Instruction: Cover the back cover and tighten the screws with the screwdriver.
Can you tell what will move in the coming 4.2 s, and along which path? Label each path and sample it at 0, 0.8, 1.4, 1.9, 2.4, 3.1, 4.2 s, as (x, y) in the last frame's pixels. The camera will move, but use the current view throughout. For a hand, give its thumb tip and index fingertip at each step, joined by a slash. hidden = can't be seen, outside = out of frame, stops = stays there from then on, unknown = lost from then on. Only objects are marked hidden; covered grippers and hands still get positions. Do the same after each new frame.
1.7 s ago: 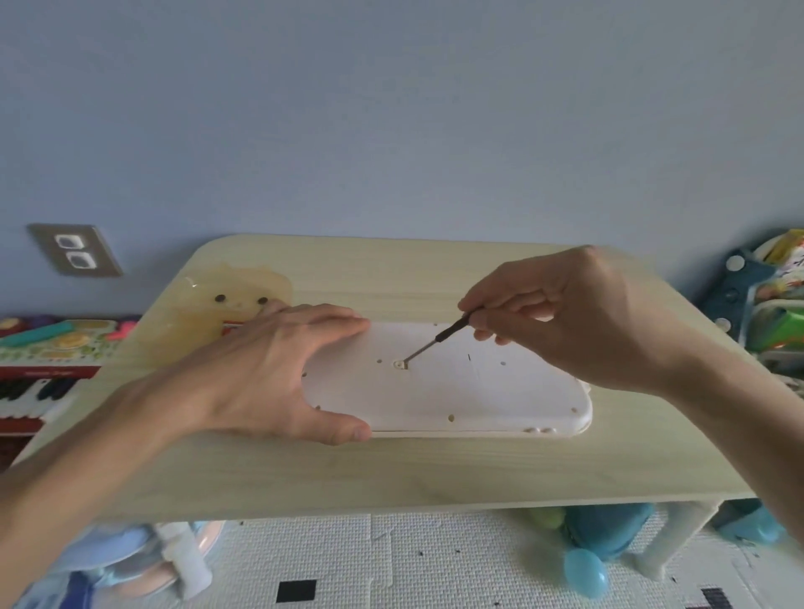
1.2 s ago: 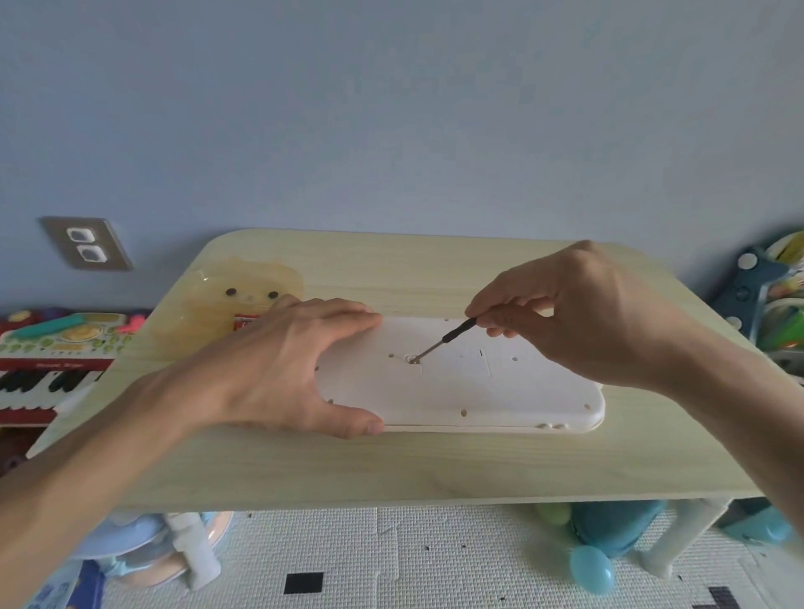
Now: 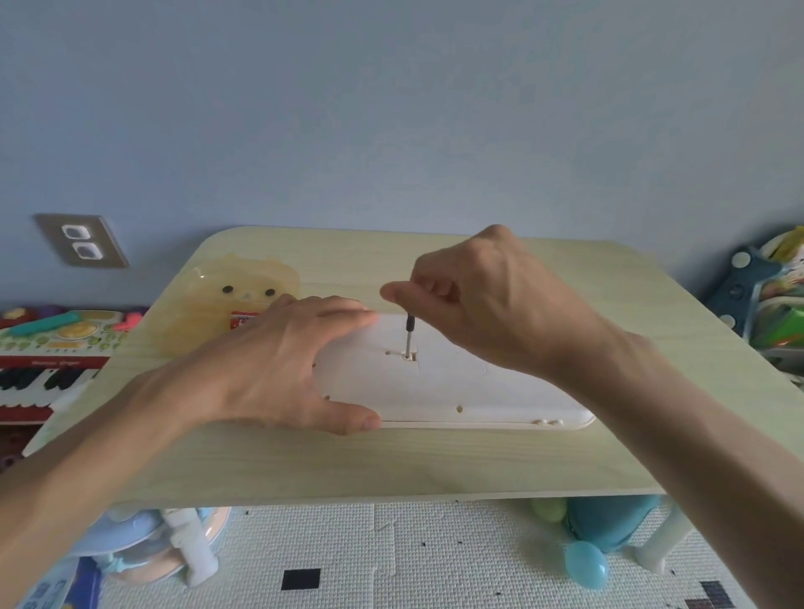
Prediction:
small black-handled screwdriver: (411, 321) (415, 317) (419, 320) (420, 321) (423, 320) (460, 280) (439, 296)
left hand: (383, 425)/(383, 305) (383, 423)/(383, 302) (382, 423)/(383, 301) (380, 422)/(381, 303) (380, 422)/(379, 302) (379, 424)/(383, 296) (197, 292)/(203, 257)
right hand: (397, 277)/(438, 312) (428, 281)/(431, 293) (434, 284)/(436, 291) (430, 291)/(438, 299) (450, 297)/(435, 303) (483, 279)/(478, 278) (297, 295)/(315, 283)

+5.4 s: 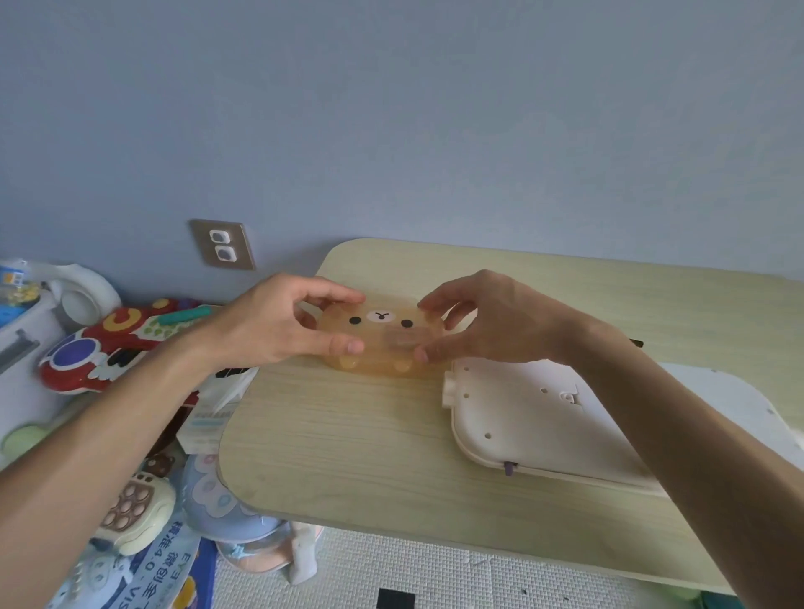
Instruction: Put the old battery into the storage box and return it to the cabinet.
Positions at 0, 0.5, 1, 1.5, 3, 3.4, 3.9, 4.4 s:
small black-handled screwdriver: (634, 343) (634, 343) (634, 343) (612, 333) hidden hidden hidden hidden
translucent orange bear-face storage box: (379, 337) (378, 337) (377, 339) (421, 309) hidden hidden hidden hidden
left hand: (361, 349)/(365, 297) (363, 354)/(369, 297) (351, 378)/(357, 302) (402, 333)/(402, 282) unknown
right hand: (413, 357)/(418, 308) (411, 360)/(417, 311) (412, 370)/(419, 332) (583, 343)/(583, 312) unknown

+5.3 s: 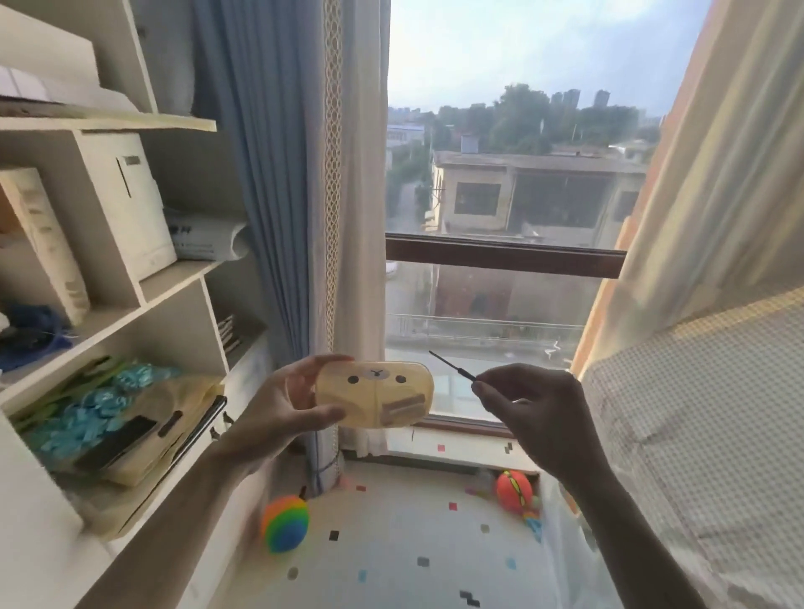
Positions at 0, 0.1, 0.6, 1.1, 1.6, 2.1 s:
small black-handled screwdriver: (466, 374) (462, 329) (394, 241) (267, 221) (194, 258) (190, 260)
translucent orange bear-face storage box: (374, 393) (382, 348) (349, 259) (227, 250) (172, 267) (170, 267)
left hand: (341, 411)/(347, 359) (358, 364)/(359, 324) (339, 266)/(333, 251) (227, 255)/(203, 250) (180, 274)/(157, 262) (166, 274)/(139, 257)
right hand: (479, 388)/(476, 388) (472, 340)/(471, 339) (401, 246)/(400, 244) (272, 225)/(274, 224) (199, 255)/(202, 261) (191, 257)/(184, 260)

